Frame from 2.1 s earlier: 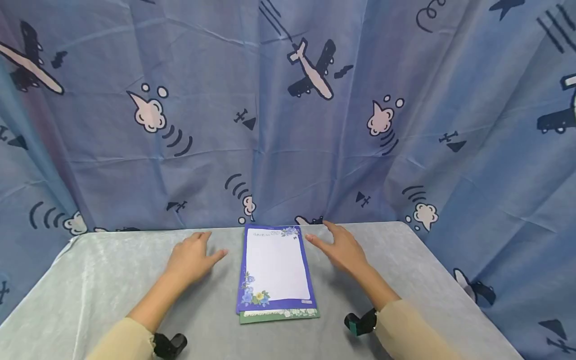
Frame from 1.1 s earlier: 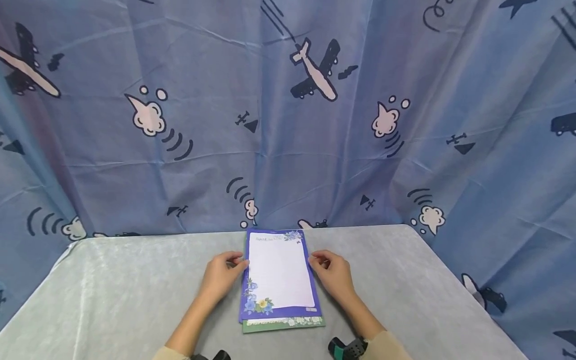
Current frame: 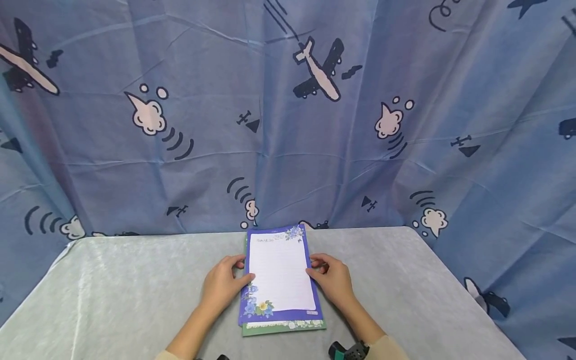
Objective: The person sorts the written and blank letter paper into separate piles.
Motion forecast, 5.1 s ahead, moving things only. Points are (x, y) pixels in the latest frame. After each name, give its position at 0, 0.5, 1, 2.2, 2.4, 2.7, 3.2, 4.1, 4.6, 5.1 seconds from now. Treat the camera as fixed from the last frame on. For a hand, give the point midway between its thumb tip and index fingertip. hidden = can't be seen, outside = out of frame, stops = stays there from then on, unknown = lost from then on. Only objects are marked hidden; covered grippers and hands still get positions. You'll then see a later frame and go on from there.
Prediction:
purple-bordered written letter paper: (280, 273) (280, 273) (280, 272) (282, 267) (283, 268) (283, 269) (282, 271) (295, 270) (317, 266) (333, 265)
left hand: (260, 266) (261, 267) (261, 266) (260, 263) (261, 265) (261, 265) (260, 262) (273, 260) (296, 254) (315, 254)
right hand: (319, 263) (319, 263) (320, 263) (323, 260) (323, 260) (322, 260) (323, 260) (335, 254) (353, 246) (369, 244)

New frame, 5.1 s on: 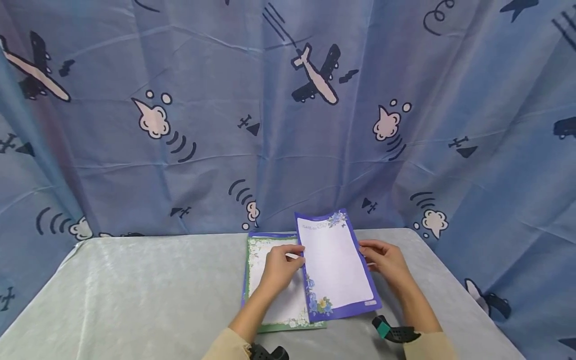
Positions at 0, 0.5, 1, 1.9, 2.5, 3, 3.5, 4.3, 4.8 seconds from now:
purple-bordered written letter paper: (332, 265) (340, 268) (347, 272) stops
left hand: (314, 254) (320, 256) (327, 259) (329, 266) (329, 264) (292, 254) (257, 260) stops
right hand: (368, 244) (375, 251) (381, 255) (387, 261) (388, 264) (359, 255) (315, 261) (316, 268) (317, 271)

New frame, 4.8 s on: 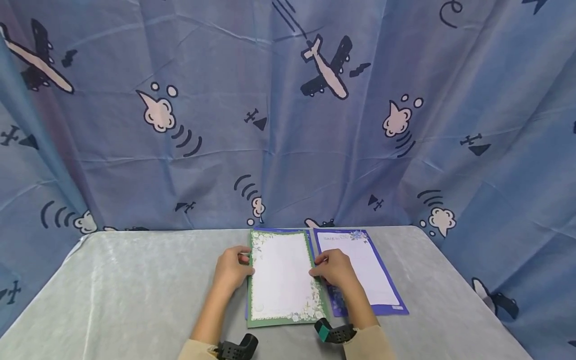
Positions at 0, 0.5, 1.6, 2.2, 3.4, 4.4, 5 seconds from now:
green-bordered blank letter paper: (284, 276) (284, 274) (282, 268) (280, 264) (222, 272) (204, 279) (204, 282)
left hand: (262, 260) (263, 260) (261, 256) (258, 253) (209, 247) (187, 261) (188, 266)
right hand: (323, 268) (324, 266) (322, 256) (320, 252) (268, 259) (248, 274) (248, 276)

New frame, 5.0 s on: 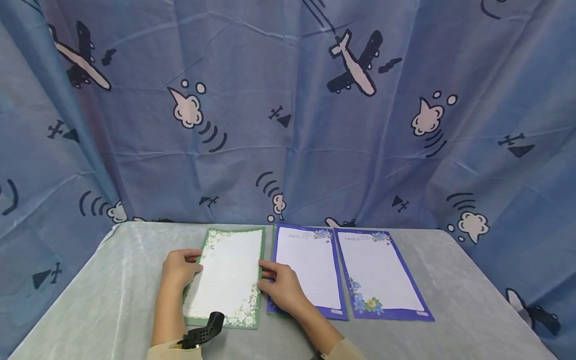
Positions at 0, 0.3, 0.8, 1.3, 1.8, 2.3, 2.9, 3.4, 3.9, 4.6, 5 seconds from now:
left hand: (211, 259) (212, 259) (211, 256) (213, 245) (236, 233) (268, 241) (283, 250) (284, 253) stops
right hand: (268, 272) (267, 273) (275, 265) (299, 256) (325, 246) (342, 248) (347, 254) (345, 256) stops

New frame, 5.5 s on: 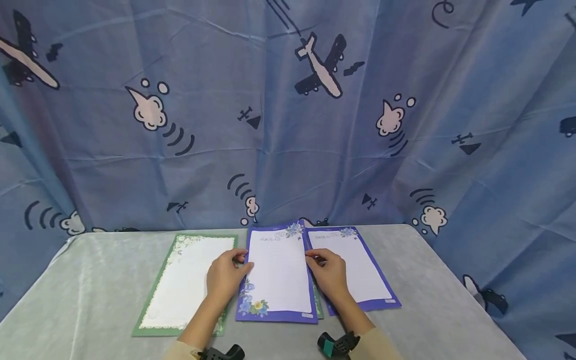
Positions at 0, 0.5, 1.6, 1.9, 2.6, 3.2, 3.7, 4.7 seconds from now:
purple-bordered written letter paper: (277, 273) (276, 268) (314, 246) (331, 242) (360, 247) (359, 256) (352, 267) (346, 272)
left hand: (259, 258) (258, 253) (294, 232) (311, 226) (343, 231) (342, 244) (335, 255) (330, 264)
right hand: (316, 255) (315, 250) (353, 226) (371, 222) (394, 225) (393, 236) (381, 245) (381, 254)

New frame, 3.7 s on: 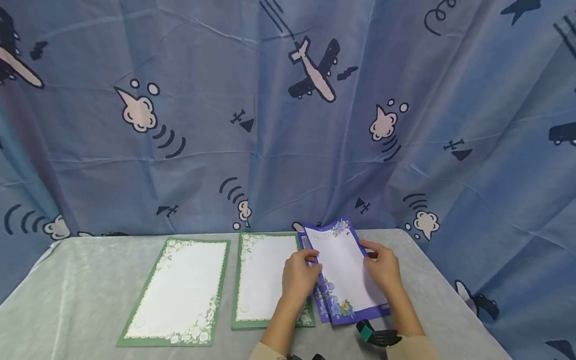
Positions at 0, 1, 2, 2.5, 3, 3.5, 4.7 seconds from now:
left hand: (329, 260) (323, 269) (323, 268) (324, 269) (301, 258) (254, 264) (250, 271)
right hand: (374, 249) (375, 258) (375, 257) (369, 259) (369, 258) (369, 258) (336, 254)

